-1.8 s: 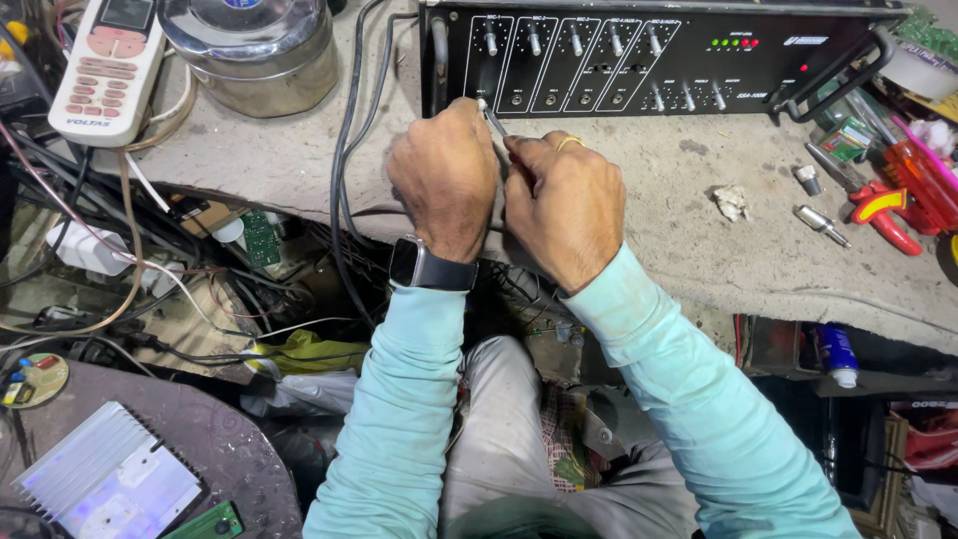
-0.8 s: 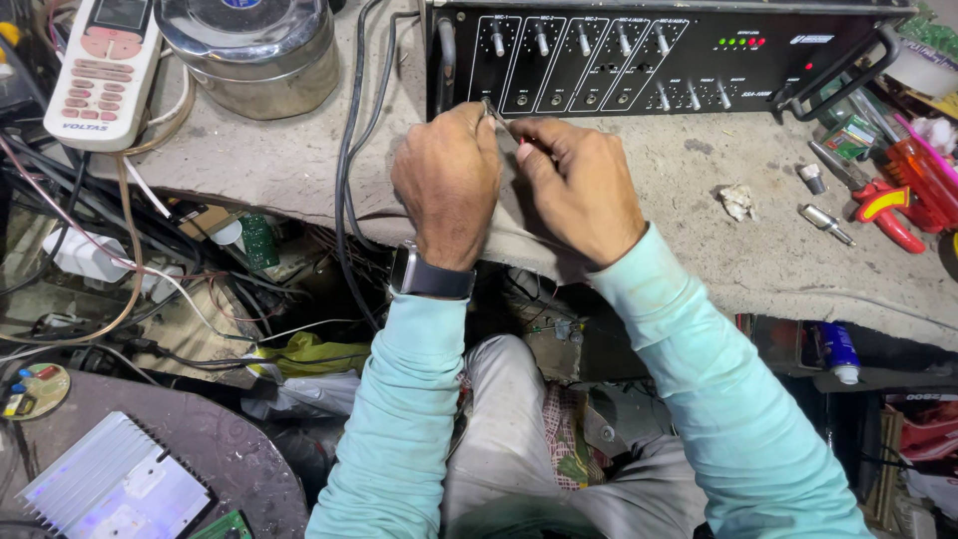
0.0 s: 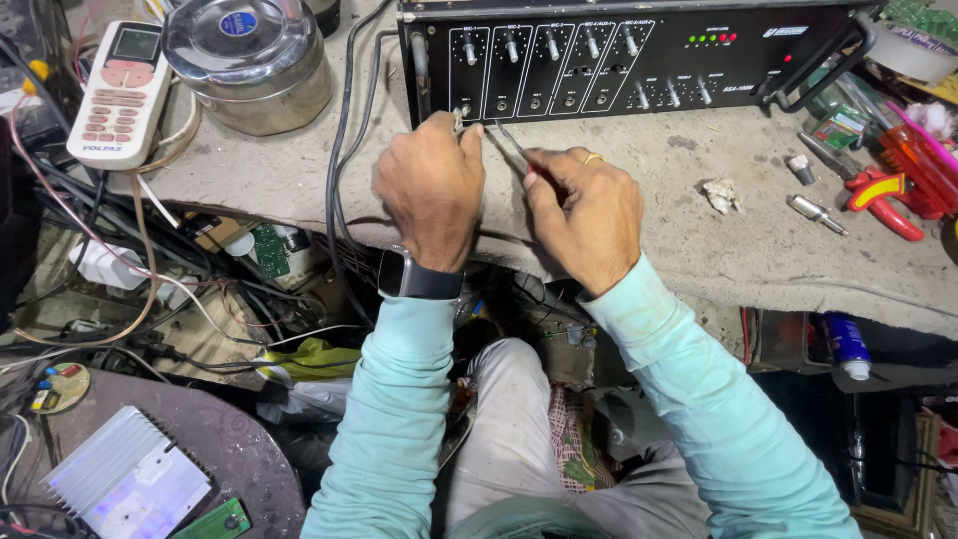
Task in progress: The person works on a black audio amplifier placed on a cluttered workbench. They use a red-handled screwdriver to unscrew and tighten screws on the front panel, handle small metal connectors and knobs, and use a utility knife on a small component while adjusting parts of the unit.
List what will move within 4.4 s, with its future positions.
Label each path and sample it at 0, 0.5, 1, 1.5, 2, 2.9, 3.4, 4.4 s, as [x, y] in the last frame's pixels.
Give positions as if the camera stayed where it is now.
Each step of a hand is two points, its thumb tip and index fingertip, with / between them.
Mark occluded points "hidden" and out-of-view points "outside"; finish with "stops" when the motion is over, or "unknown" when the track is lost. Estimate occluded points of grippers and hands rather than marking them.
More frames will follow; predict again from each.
red-handled metal tool: [524, 163] [501, 147] [507, 139] [505, 138] [505, 147] [899, 187] [736, 176] [818, 154]
crumpled white tissue: [721, 195] [721, 195] [721, 195] [721, 195] [721, 195] [721, 195] [706, 193] [749, 169]
small soiled tissue wad: [458, 117] [464, 113] [467, 115] [467, 113] [461, 115] [444, 172] stops
left hand: [475, 127]/[452, 134] [469, 123]/[450, 125] [465, 117]/[461, 127] [458, 120]/[455, 121] [449, 127]/[450, 136] [552, 162]/[527, 193] [702, 194]/[708, 176] [725, 170]/[729, 155]
right hand: [534, 181]/[532, 159] [506, 154]/[504, 137] [515, 147]/[497, 141] [519, 136]/[502, 139] [517, 145]/[498, 137] [910, 206]/[902, 191] [711, 204]/[734, 191] [777, 159]/[793, 147]

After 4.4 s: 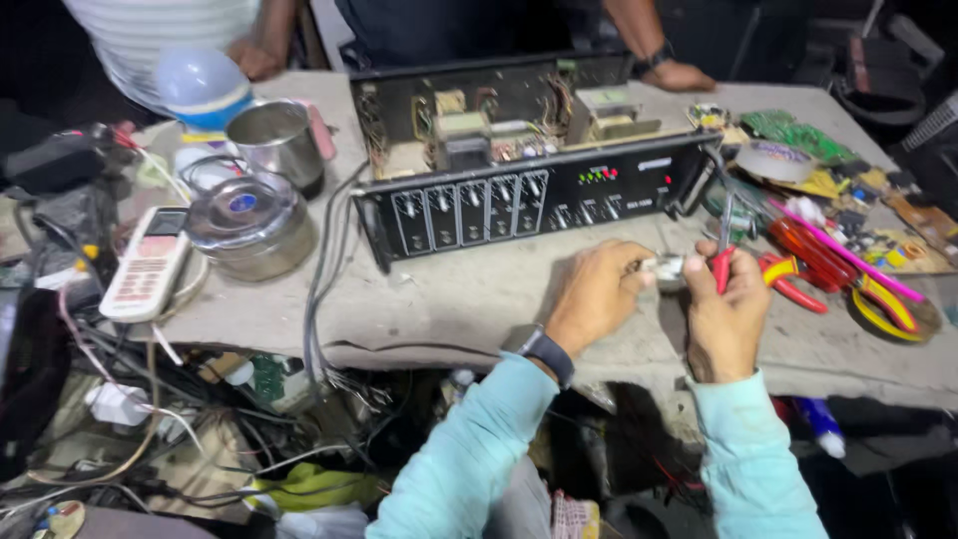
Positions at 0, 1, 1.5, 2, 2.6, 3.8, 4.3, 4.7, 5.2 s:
red-handled metal tool: [723, 252] [715, 257] [541, 253] [482, 289] [458, 281] [455, 281] [452, 276] [464, 273] [455, 270]
crumpled white tissue: [668, 269] [662, 254] [646, 259] stops
small white tissue wad: hidden hidden hidden [426, 258] [420, 253] [426, 253] [433, 251] [436, 248] [440, 244]
left hand: [648, 272]/[649, 260] [656, 290]/[659, 247] [475, 280]/[469, 277] [422, 257]/[420, 238] [418, 257]/[406, 236] [419, 266]/[415, 238] [424, 290]/[425, 250] [438, 295]/[429, 248] [434, 305]/[431, 244]
right hand: [692, 258]/[703, 247] [690, 255]/[694, 256] [540, 269]/[522, 273] [494, 300]/[502, 288] [465, 294]/[472, 280] [463, 296]/[464, 284] [460, 287]/[461, 277] [471, 274]/[465, 287] [462, 278]/[465, 280]

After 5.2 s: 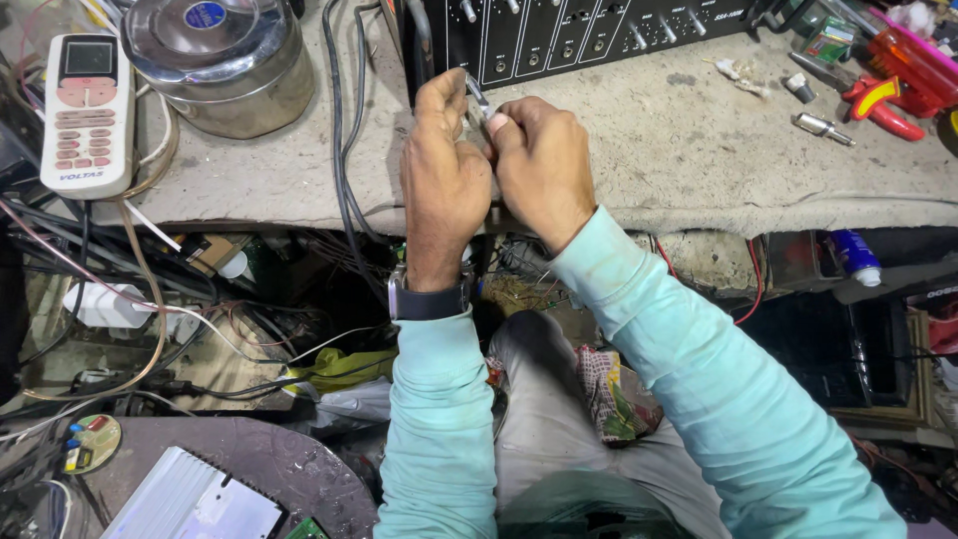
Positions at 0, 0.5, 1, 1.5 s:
red-handled metal tool: [485, 108] [484, 97] [494, 96] [478, 75]
left hand: [462, 155]/[454, 72] [447, 144]/[443, 70] [438, 134]/[427, 75] [443, 120]/[431, 75]
right hand: [496, 117]/[497, 122] [499, 142]/[514, 129] [506, 100]/[511, 102] [485, 127]/[477, 65]

